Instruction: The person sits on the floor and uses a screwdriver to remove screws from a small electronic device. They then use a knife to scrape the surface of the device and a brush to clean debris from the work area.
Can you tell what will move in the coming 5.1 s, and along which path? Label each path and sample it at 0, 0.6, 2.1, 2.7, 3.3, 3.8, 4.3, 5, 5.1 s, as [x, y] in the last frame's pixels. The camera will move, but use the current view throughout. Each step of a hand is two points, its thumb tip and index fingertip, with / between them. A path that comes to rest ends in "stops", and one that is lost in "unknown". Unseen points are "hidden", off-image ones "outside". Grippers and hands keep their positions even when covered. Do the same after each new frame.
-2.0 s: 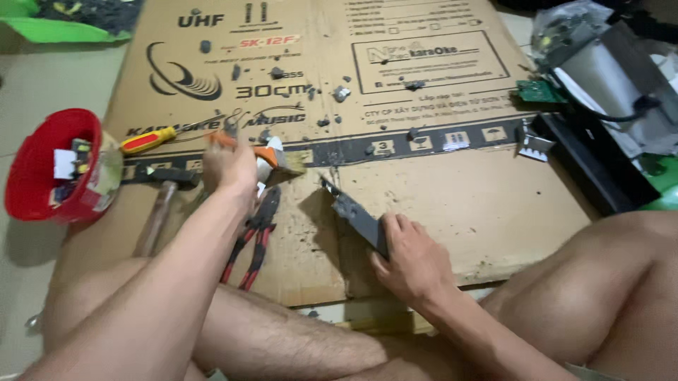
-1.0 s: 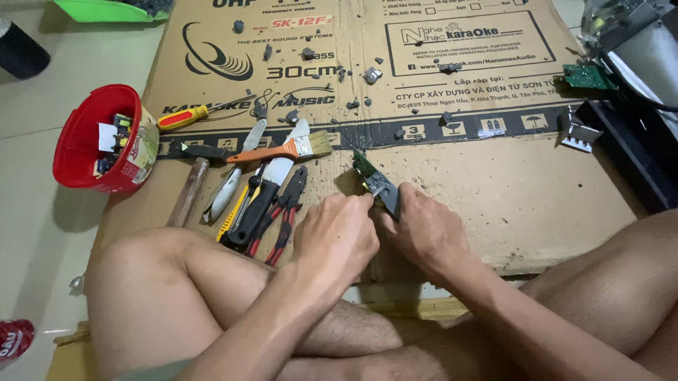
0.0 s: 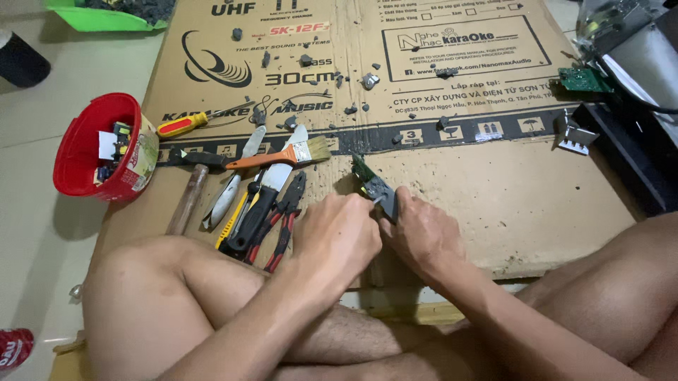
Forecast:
grey-coated circuit board device: [383, 198] [383, 197] [387, 197] [400, 225] [399, 221] [384, 200] [374, 208] [380, 205] [380, 203]
wooden-handled screwdriver: [373, 205] hidden [370, 195] [338, 244] [333, 233] [332, 223] [331, 214] [353, 195] [339, 221]
left hand: [358, 224]/[365, 218] [367, 223]/[357, 221] [359, 220]/[373, 208] [337, 250]/[344, 237] [336, 238]/[345, 227] [354, 209]/[364, 214] [336, 234]/[335, 236] [352, 217]/[365, 216] [339, 235]/[341, 234]
right hand: [380, 220]/[402, 214] [380, 221]/[402, 212] [379, 220]/[403, 214] [371, 176]/[381, 179] [399, 130]/[410, 125] [383, 230]/[401, 220] [375, 237]/[391, 219] [382, 227]/[399, 217] [384, 230]/[398, 217]

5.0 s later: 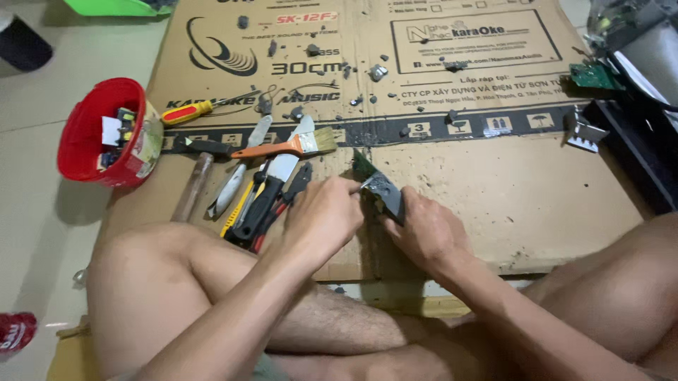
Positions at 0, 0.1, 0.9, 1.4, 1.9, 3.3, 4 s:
grey-coated circuit board device: [388, 197] [387, 195] [387, 194] [385, 181] [383, 193] [391, 205] [391, 205]
wooden-handled screwdriver: [360, 186] [346, 213] hidden hidden [343, 181] [365, 220] hidden
left hand: [359, 208]/[372, 208] [346, 227]/[348, 226] [364, 208]/[362, 213] [373, 201]/[369, 202] [342, 206]/[344, 214] [361, 234]/[370, 236] [373, 220]/[365, 219]
right hand: [388, 220]/[405, 210] [390, 223]/[405, 210] [390, 224]/[406, 212] [400, 220]/[409, 214] [379, 226]/[401, 215] [393, 237]/[412, 223] [395, 234]/[411, 226]

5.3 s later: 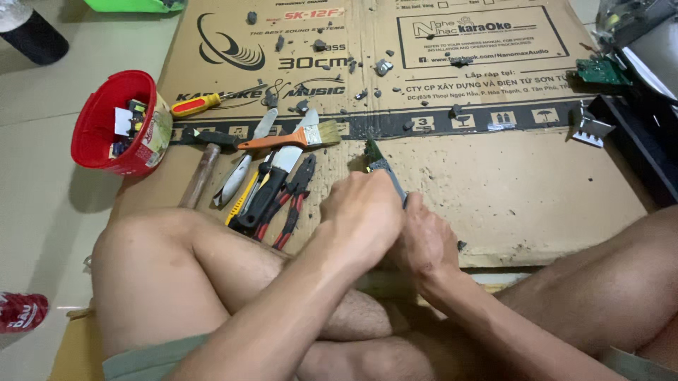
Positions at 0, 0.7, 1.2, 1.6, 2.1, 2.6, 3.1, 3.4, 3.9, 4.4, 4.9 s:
grey-coated circuit board device: [393, 181] [392, 189] [391, 191] [389, 194] [390, 193] [390, 192] [393, 188] [404, 202] stops
wooden-handled screwdriver: hidden hidden [380, 196] [378, 189] [367, 194] [355, 203] [360, 203] [349, 220] [349, 234] stops
left hand: [383, 210]/[388, 217] [383, 215]/[384, 200] [374, 215]/[381, 200] [370, 201]/[379, 194] [354, 207]/[368, 198] [350, 210]/[360, 201] [356, 207]/[366, 210] [348, 223]/[357, 221] [348, 238]/[355, 237] [349, 240]/[354, 238] [349, 241]/[354, 243]
right hand: [394, 231]/[411, 217] [402, 225]/[411, 217] [385, 225]/[410, 216] [385, 226]/[408, 218] [386, 224]/[409, 218] [385, 223]/[410, 217] [385, 210]/[403, 210] [424, 199]/[434, 199] [421, 177]/[425, 178] [429, 172]/[430, 174] [427, 179]/[427, 176]

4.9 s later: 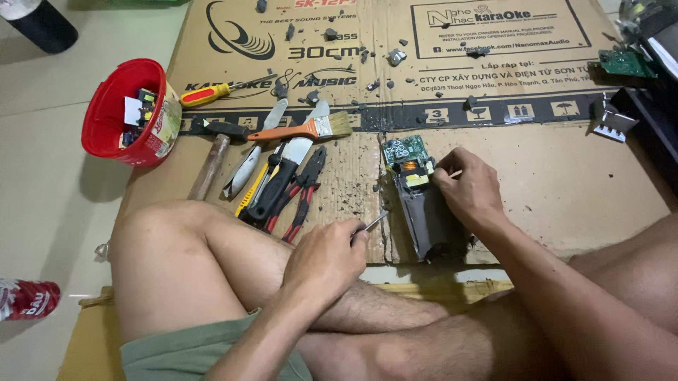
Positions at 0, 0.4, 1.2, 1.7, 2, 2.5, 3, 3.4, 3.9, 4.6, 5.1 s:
grey-coated circuit board device: [420, 198] [420, 198] [407, 186] [409, 184] [413, 183] [407, 180] [407, 189] [407, 188] [400, 189] [394, 186] [392, 190]
wooden-handled screwdriver: [361, 231] [356, 219] [402, 180] [402, 183] [403, 182] [405, 180] [407, 179] [407, 179] [371, 171] [321, 190] [357, 204]
left hand: [361, 235]/[365, 236] [353, 227]/[361, 220] [403, 193]/[405, 192] [402, 193]/[406, 193] [412, 192]/[414, 201] [402, 198]/[402, 208] [394, 196]/[390, 198] [389, 192]/[386, 194] [372, 179]/[366, 189] [328, 208]/[318, 211] [353, 208]/[349, 216]
right hand: [439, 172]/[439, 169] [422, 194]/[440, 194] [400, 204]/[430, 194] [406, 213]/[430, 196] [390, 223]/[425, 196] [412, 174]/[422, 173] [391, 207]/[433, 197] [382, 217]/[430, 200] [384, 216]/[429, 200] [388, 219]/[411, 195] [385, 218]/[407, 213]

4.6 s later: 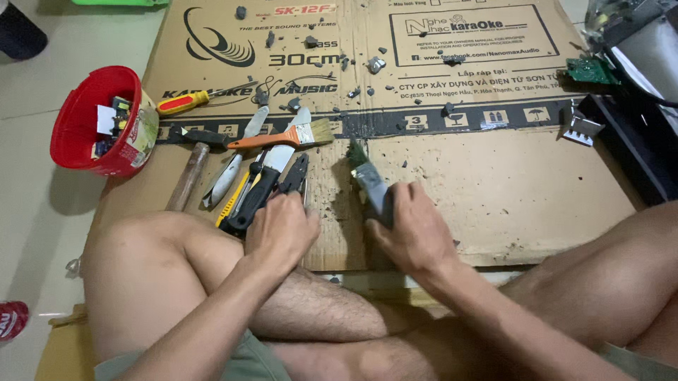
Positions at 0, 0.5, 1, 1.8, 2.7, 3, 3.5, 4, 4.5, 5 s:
grey-coated circuit board device: [376, 192] [375, 195] [374, 196] [372, 194] [372, 192] [372, 193] [383, 192] [390, 200] stops
wooden-handled screwdriver: [304, 197] [335, 222] [341, 216] [330, 193] [334, 239] stops
black-handled kitchen knife: [271, 169] [271, 169] [271, 169] [271, 169] [272, 167] [272, 168] [231, 148] [354, 187] [362, 184] [362, 180]
left hand: [312, 215]/[301, 218] [335, 215]/[332, 223] [336, 215]/[332, 228] [328, 204]/[316, 213] [269, 202]/[256, 193] [273, 195]/[257, 180] [244, 171]/[229, 164] [362, 186]/[347, 184] [364, 198]/[355, 172] [367, 181]/[363, 165]
right hand: [371, 225]/[393, 200] [368, 224]/[390, 218] [371, 225]/[388, 219] [373, 224]/[390, 217] [372, 224]/[390, 220] [372, 226]/[390, 219] [384, 222]/[402, 217] stops

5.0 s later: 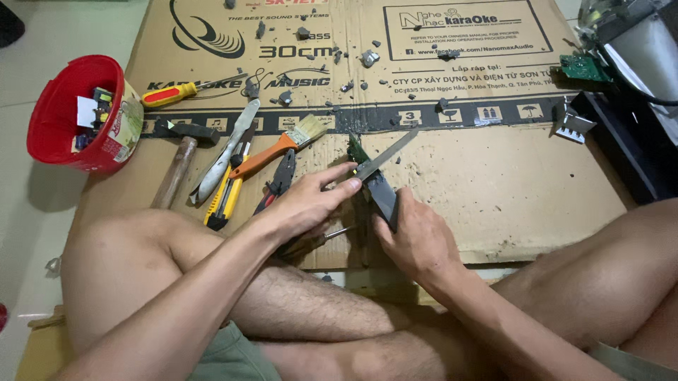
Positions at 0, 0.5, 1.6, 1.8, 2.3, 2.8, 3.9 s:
black-handled kitchen knife: [355, 177] [353, 180] [355, 179] [357, 176] [348, 164] [310, 158] [356, 174]
left hand: [360, 178]/[356, 161] [359, 188]/[356, 167] [359, 185]/[357, 165] [358, 181]/[355, 163] [347, 170]/[343, 158] [328, 149]/[319, 149] [363, 179]/[355, 164]

